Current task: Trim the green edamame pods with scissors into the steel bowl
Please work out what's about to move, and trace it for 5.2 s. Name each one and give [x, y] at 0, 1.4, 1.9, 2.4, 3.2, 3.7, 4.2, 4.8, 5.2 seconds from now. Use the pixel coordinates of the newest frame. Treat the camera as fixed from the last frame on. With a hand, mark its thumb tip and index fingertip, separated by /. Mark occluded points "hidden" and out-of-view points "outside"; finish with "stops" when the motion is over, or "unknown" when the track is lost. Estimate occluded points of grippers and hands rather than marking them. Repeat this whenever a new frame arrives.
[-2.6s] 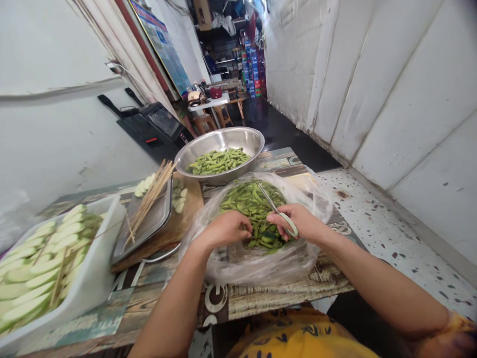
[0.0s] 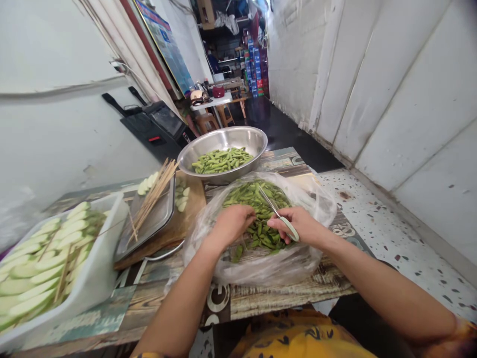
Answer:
scissors with pale green handles: [279, 216] [277, 225] [276, 224] [276, 226] [276, 224] [276, 226] [279, 219] [282, 216] [281, 220]
handful of green edamame pods: hidden [246, 206] [241, 204] [242, 209] [244, 217] [245, 217] [237, 213] [242, 210] [245, 208]
left hand: [254, 219]/[256, 219] [258, 210]/[255, 202] [255, 206]/[256, 207] [258, 211]/[256, 215] [257, 205]/[251, 208] [258, 207]/[253, 211] [249, 203]/[246, 205] [259, 220]/[263, 218] [259, 209]/[256, 213]
right hand: [266, 225]/[275, 229] [267, 236]/[277, 238] [265, 235]/[276, 236] [265, 235]/[285, 238] [263, 235]/[273, 239] [262, 236]/[279, 241] [266, 227]/[277, 233] [268, 225]/[275, 227] [268, 227]/[276, 234]

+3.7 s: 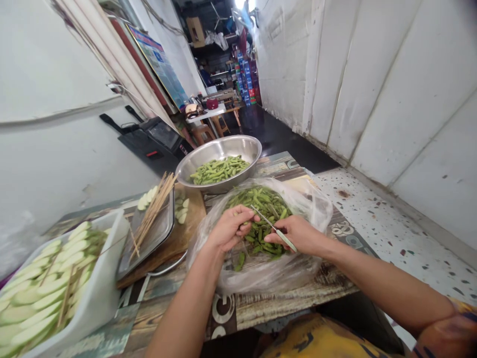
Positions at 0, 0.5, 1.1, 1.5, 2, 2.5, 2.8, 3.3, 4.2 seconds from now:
scissors with pale green handles: [275, 230] [278, 223] [280, 220] [279, 223] [278, 228] [277, 231] [277, 233] [275, 231] [275, 223]
left hand: [256, 213]/[252, 218] [247, 210]/[245, 212] [259, 226]/[262, 223] [257, 214]/[255, 219] [258, 223]/[257, 226] [255, 225]/[254, 232] [255, 227]/[255, 232] [257, 228]/[256, 234] [258, 209]/[250, 214]
right hand: [262, 241]/[279, 245] [266, 232]/[277, 237] [267, 230]/[274, 231] [267, 232]/[276, 238] [268, 239]/[287, 241] [266, 243]/[284, 246] [266, 244]/[284, 248] [265, 244]/[284, 248] [263, 229]/[273, 239]

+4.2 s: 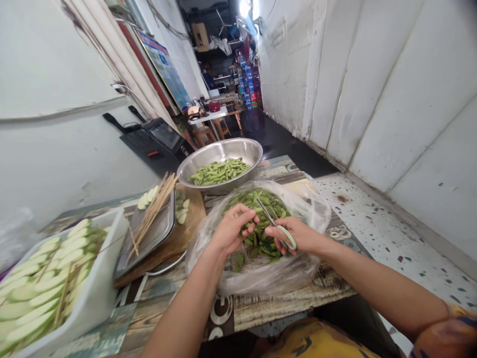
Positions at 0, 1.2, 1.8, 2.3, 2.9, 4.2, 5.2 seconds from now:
scissors with pale green handles: [275, 225] [276, 224] [275, 226] [280, 220] [281, 213] [282, 211] [274, 228]
handful of green edamame pods: [246, 226] [248, 223] [200, 178] hidden hidden hidden hidden
left hand: [258, 211]/[250, 215] [258, 209]/[253, 214] [203, 167]/[203, 166] [242, 164]/[240, 165] [232, 222]/[240, 214] [258, 219]/[260, 212] [255, 216]/[253, 219]
right hand: [263, 230]/[273, 240] [265, 231]/[280, 239] [262, 234]/[271, 241] [268, 220]/[274, 230] [268, 217]/[275, 226] [269, 214]/[273, 220] [261, 239]/[269, 241]

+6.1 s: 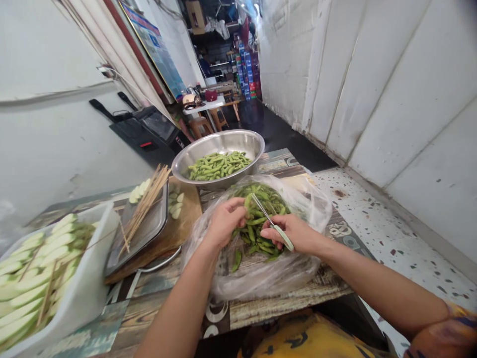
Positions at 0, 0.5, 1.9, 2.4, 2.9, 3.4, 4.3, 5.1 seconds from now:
scissors with pale green handles: [273, 225] [273, 226] [275, 225] [274, 222] [273, 220] [278, 213] [273, 222] [272, 225]
handful of green edamame pods: [247, 204] [250, 217] [247, 216] [247, 204] [252, 209] [237, 210] [240, 209] [232, 204]
left hand: [248, 210]/[252, 205] [249, 220]/[253, 218] [260, 212]/[256, 214] [250, 203]/[243, 205] [255, 209]/[246, 212] [241, 212]/[249, 208] [253, 206]/[253, 205] [250, 200]/[247, 206]
right hand: [260, 233]/[265, 236] [260, 233]/[275, 240] [261, 235]/[277, 240] [260, 230]/[272, 237] [260, 225]/[268, 236] [265, 215]/[268, 226] [260, 233]/[271, 239] [259, 233]/[268, 238]

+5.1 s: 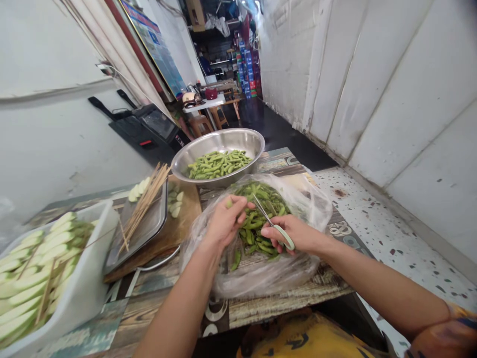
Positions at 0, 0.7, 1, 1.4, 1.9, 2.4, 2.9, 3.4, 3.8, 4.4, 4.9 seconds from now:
scissors with pale green handles: [272, 225] [273, 223] [274, 223] [278, 215] [272, 224] [274, 224] [273, 225] [275, 216] [275, 218] [273, 225] [273, 228]
handful of green edamame pods: [232, 204] [243, 210] [241, 210] [248, 219] [244, 214] [243, 214] [240, 212] [232, 216] [235, 215] [240, 213] [245, 218]
left hand: [249, 200]/[246, 205] [261, 207]/[255, 212] [256, 205]/[252, 209] [257, 226]/[258, 221] [257, 213]/[257, 222] [258, 215]/[256, 222] [258, 206]/[249, 212] [239, 208]/[237, 202] [244, 217]/[245, 226] [252, 212]/[253, 213] [258, 216]/[253, 227]
right hand: [259, 232]/[268, 238] [258, 231]/[267, 237] [261, 228]/[271, 238] [264, 217]/[268, 228] [259, 233]/[274, 241] [261, 234]/[278, 240] [259, 234]/[274, 241] [262, 221]/[269, 232] [260, 226]/[272, 234] [259, 234]/[272, 241] [259, 238]/[278, 245]

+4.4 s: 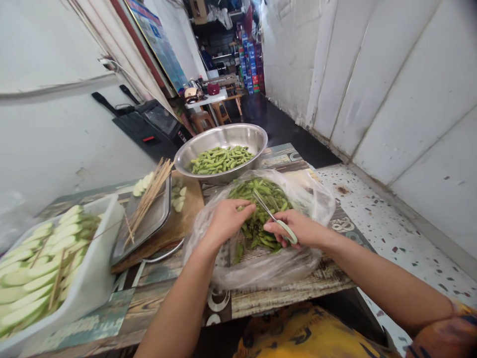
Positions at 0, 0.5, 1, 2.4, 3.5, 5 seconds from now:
scissors with pale green handles: [275, 220] [275, 222] [275, 219] [285, 202] [275, 221] [275, 221]
left hand: [255, 206]/[255, 208] [261, 210]/[255, 221] [254, 196]/[247, 203] [227, 137]/[220, 128] [255, 213]/[252, 212] [256, 208]/[248, 211]
right hand: [262, 228]/[274, 235] [262, 232]/[280, 239] [262, 227]/[277, 235] [273, 200]/[272, 213] [260, 227]/[274, 236] [261, 228]/[274, 237]

